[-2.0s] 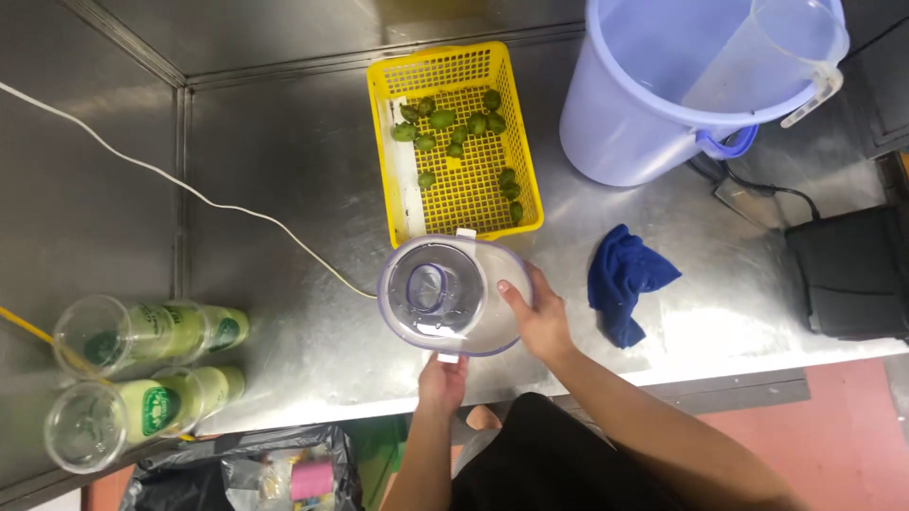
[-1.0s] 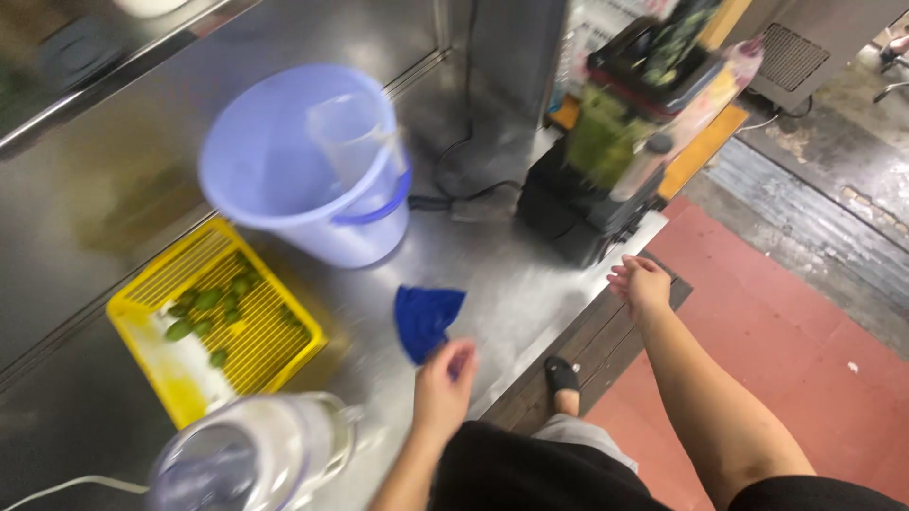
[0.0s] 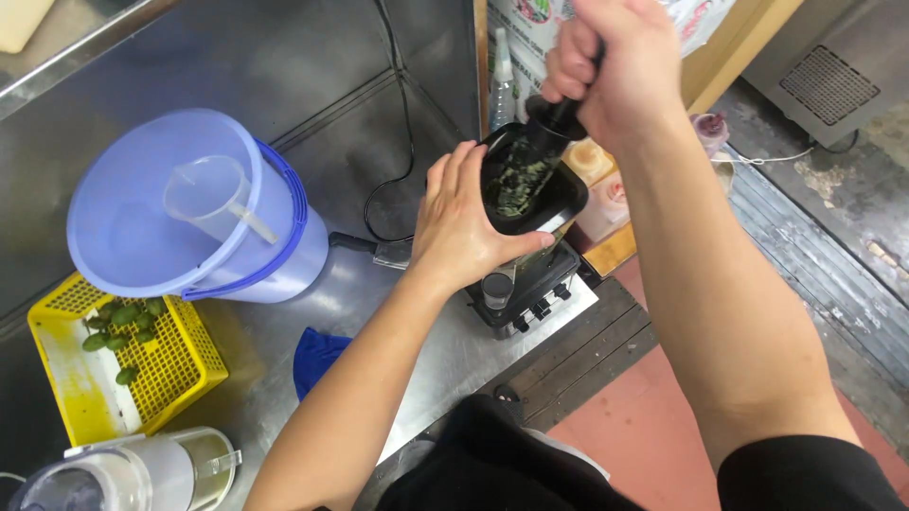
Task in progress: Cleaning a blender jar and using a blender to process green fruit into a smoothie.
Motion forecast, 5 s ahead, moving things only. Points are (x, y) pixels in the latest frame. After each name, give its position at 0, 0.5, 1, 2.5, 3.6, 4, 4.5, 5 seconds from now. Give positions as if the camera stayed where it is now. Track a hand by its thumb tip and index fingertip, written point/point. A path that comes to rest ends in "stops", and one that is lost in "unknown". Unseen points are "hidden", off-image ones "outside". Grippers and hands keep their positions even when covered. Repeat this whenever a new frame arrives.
black tamper stick: (551, 125) (541, 135) (534, 136) (520, 160) (512, 165) stops
left hand: (546, 245)/(474, 143) (546, 244)/(477, 145) (545, 242)/(478, 145) (550, 248)/(481, 151) (548, 239)/(473, 136) (548, 237)/(478, 131) (546, 240)/(496, 132) (545, 242)/(490, 137)
right hand: outside/(592, 42) (541, 21)/(562, 82) (539, 60)/(550, 104) (473, 77)/(509, 122) (597, 275)/(593, 271) (538, 305)/(543, 309) (543, 299)/(537, 316) (497, 120)/(494, 131)

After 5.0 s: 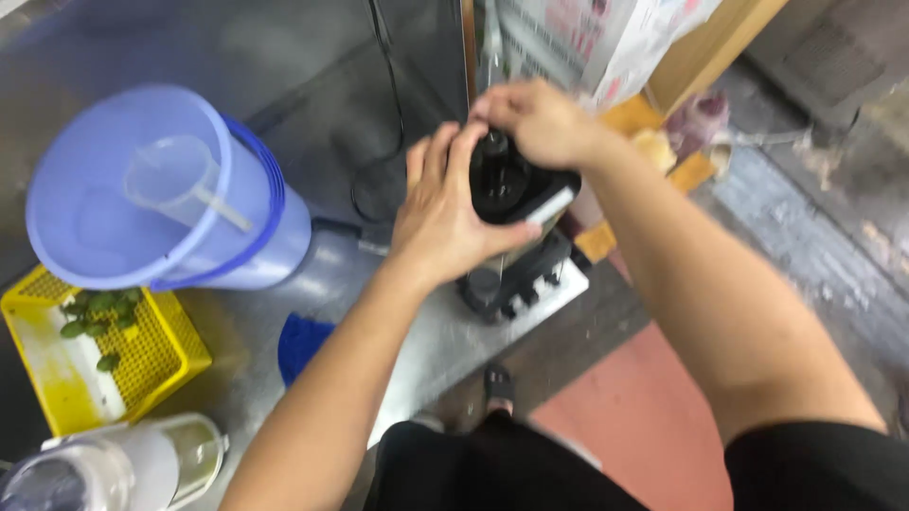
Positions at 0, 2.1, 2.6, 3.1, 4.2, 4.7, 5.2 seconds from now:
left hand: (531, 234)/(473, 119) (254, 477)/(258, 471) outside (378, 328)/(381, 307) (519, 153)/(521, 132) stops

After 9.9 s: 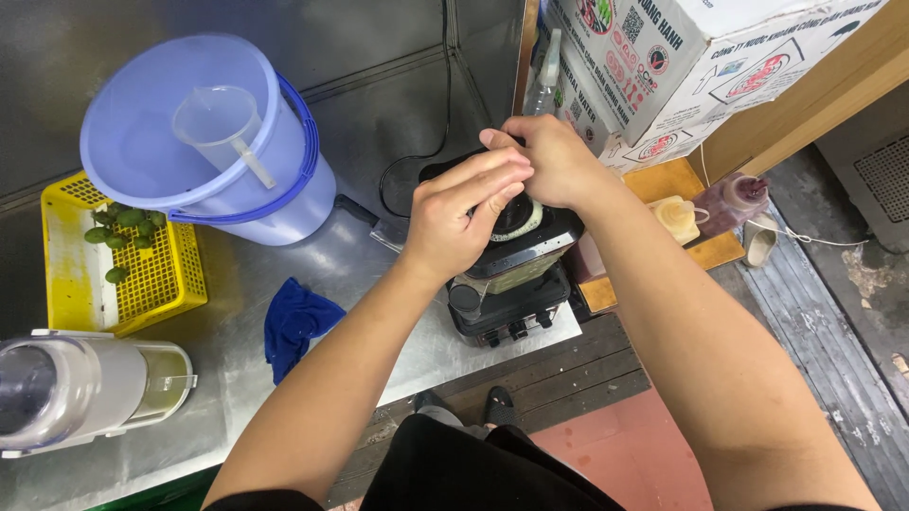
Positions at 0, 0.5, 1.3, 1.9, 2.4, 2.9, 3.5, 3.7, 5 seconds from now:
left hand: (518, 186)/(524, 167) (518, 185)/(524, 166) (515, 184)/(522, 167) (516, 187)/(521, 169) (518, 186)/(524, 169) (522, 187)/(527, 168) (520, 186)/(482, 146) (523, 186)/(486, 146) (398, 180)/(400, 161)
right hand: (483, 136)/(508, 163) (483, 137)/(510, 162) (482, 139)/(507, 159) (482, 142)/(502, 159) (483, 143)/(504, 159) (485, 141)/(508, 158) (499, 117)/(503, 150) (506, 132)/(492, 147) (501, 165)/(482, 150)

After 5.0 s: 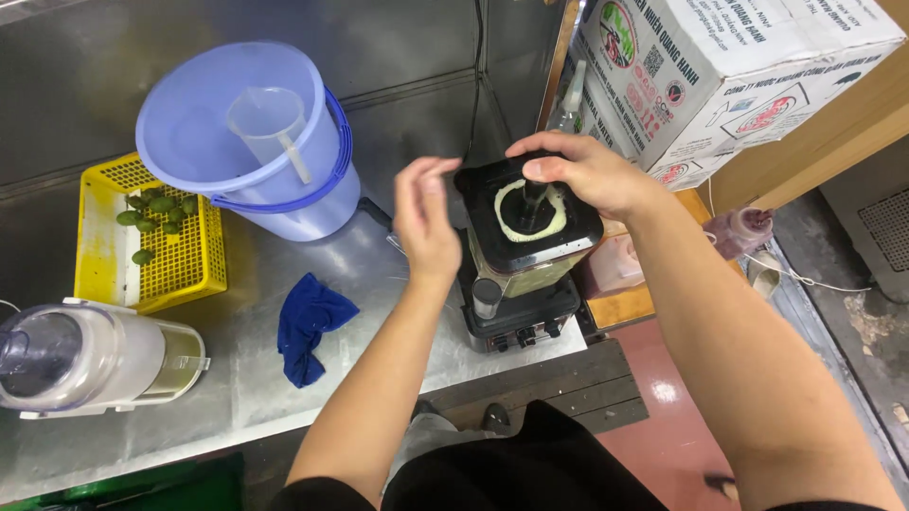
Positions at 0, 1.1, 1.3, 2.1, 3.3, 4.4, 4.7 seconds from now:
left hand: (434, 178)/(436, 162) (505, 349)/(459, 314) (506, 350)/(460, 313) (289, 365)/(292, 358) (321, 382)/(324, 373) (449, 311)/(434, 277) (527, 248)/(546, 197)
right hand: (529, 172)/(511, 159) (535, 167)/(513, 154) (536, 168)/(513, 153) (554, 163)/(539, 136) (540, 172)/(524, 143) (529, 170)/(517, 145) (554, 148)/(544, 131)

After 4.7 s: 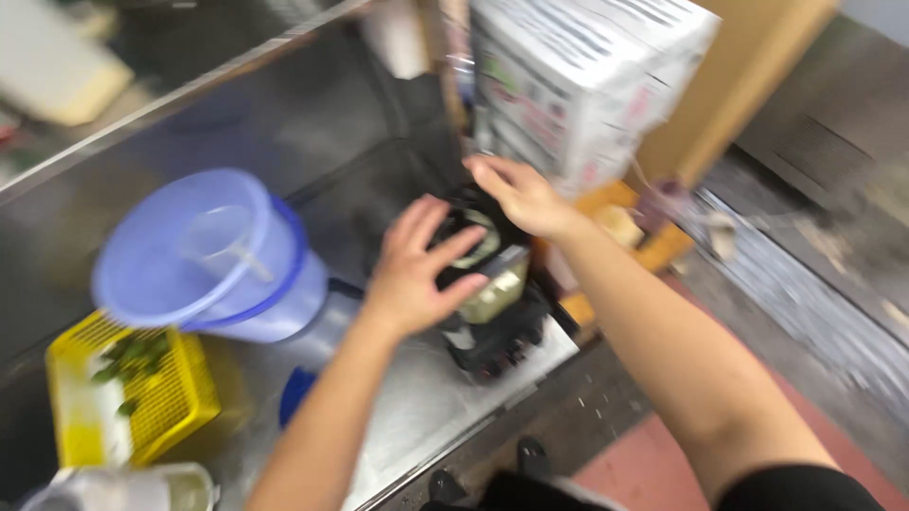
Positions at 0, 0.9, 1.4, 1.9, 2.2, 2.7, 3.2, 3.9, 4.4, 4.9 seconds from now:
clear blender jar with handle: (491, 291) (505, 282) (440, 281) (280, 346) (141, 427) (106, 446) (70, 459) (83, 459) (78, 470) (81, 471)
black blender lid with red rim: (474, 238) (480, 241) (372, 246) (106, 359) outside outside outside outside outside outside
black tamper stick: (469, 224) (463, 211) (351, 222) (16, 364) outside outside outside outside outside outside
left hand: (474, 277)/(473, 230) (489, 306)/(489, 223) (418, 303)/(382, 234) (161, 370)/(73, 351) outside outside outside outside outside outside
right hand: (470, 188)/(461, 176) (443, 308)/(471, 295) (395, 324)/(410, 321) (235, 414)/(252, 397) (126, 493)/(147, 477) (62, 485)/(91, 468) outside/(38, 449) outside/(12, 449) outside outside

